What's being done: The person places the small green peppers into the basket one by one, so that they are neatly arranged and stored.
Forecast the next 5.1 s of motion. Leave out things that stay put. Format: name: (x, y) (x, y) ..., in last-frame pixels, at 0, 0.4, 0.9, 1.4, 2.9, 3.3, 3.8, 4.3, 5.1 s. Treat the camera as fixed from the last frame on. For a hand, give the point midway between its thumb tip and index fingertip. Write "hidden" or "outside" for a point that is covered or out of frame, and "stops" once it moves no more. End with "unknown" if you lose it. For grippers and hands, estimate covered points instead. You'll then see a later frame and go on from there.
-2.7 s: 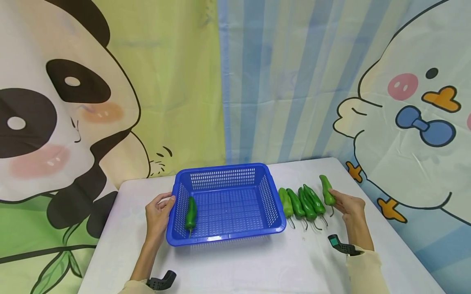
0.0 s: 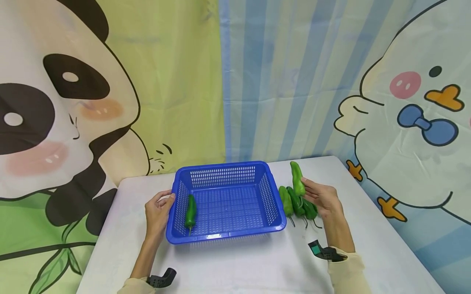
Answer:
light green pepper: (297, 179) (289, 179) (279, 180) (269, 180) (236, 187) (230, 190) (219, 195) (208, 199) (203, 204)
right hand: (302, 182) (294, 181) (282, 182) (271, 183) (238, 190) (232, 192) (221, 196) (210, 201) (202, 207)

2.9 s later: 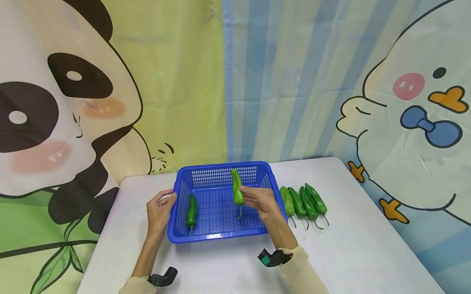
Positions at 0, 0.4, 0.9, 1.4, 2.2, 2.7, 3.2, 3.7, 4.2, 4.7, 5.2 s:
light green pepper: (237, 187) (231, 190) (221, 195) (210, 199) (204, 204) (203, 206) stops
right hand: (239, 190) (233, 192) (222, 196) (211, 200) (204, 206) (203, 204) (202, 207) (201, 208) (202, 207) (205, 205) (212, 203)

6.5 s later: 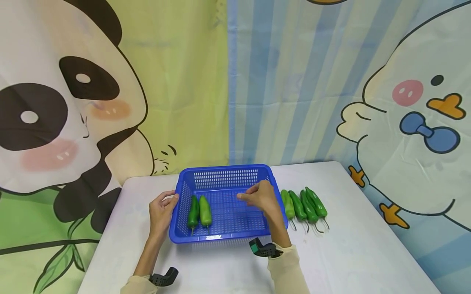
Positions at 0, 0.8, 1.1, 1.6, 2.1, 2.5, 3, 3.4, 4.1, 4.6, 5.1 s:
right hand: (241, 196) (258, 193) (267, 193) (285, 194) (302, 194) (314, 197) (325, 201) (327, 204) (321, 207) stops

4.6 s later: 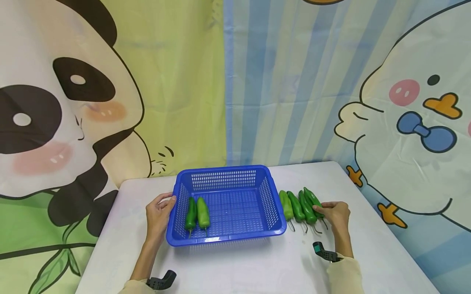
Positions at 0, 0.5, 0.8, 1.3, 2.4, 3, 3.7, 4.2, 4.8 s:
dark green pepper: (313, 203) (314, 202) (315, 202) (316, 201) (313, 196) (309, 192) (299, 190) (288, 188) (270, 188)
right hand: (318, 208) (319, 208) (320, 208) (323, 207) (319, 201) (312, 199) (303, 195) (291, 194) (272, 194)

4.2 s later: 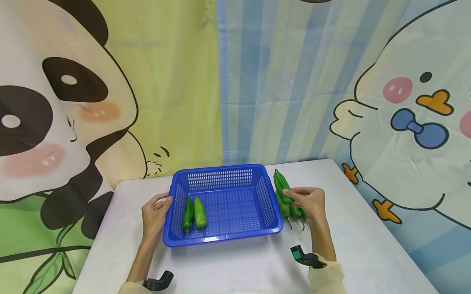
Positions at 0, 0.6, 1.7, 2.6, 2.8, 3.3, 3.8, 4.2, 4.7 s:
dark green pepper: (283, 187) (265, 188) (245, 190) (221, 199) (217, 202) (214, 204) (211, 206) stops
right hand: (287, 192) (269, 192) (247, 196) (221, 205) (217, 208) (213, 207) (210, 208) (209, 211) (207, 211)

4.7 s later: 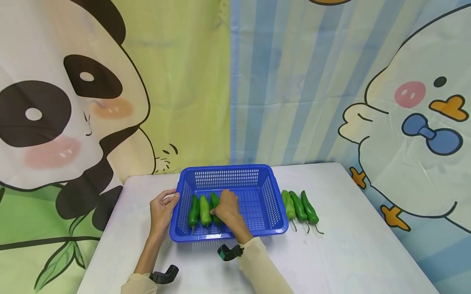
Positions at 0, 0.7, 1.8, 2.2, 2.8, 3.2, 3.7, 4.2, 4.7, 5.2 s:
right hand: (212, 209) (217, 206) (238, 197) (250, 192) (272, 187) (289, 190) (306, 198) (314, 204) (314, 209) (311, 210)

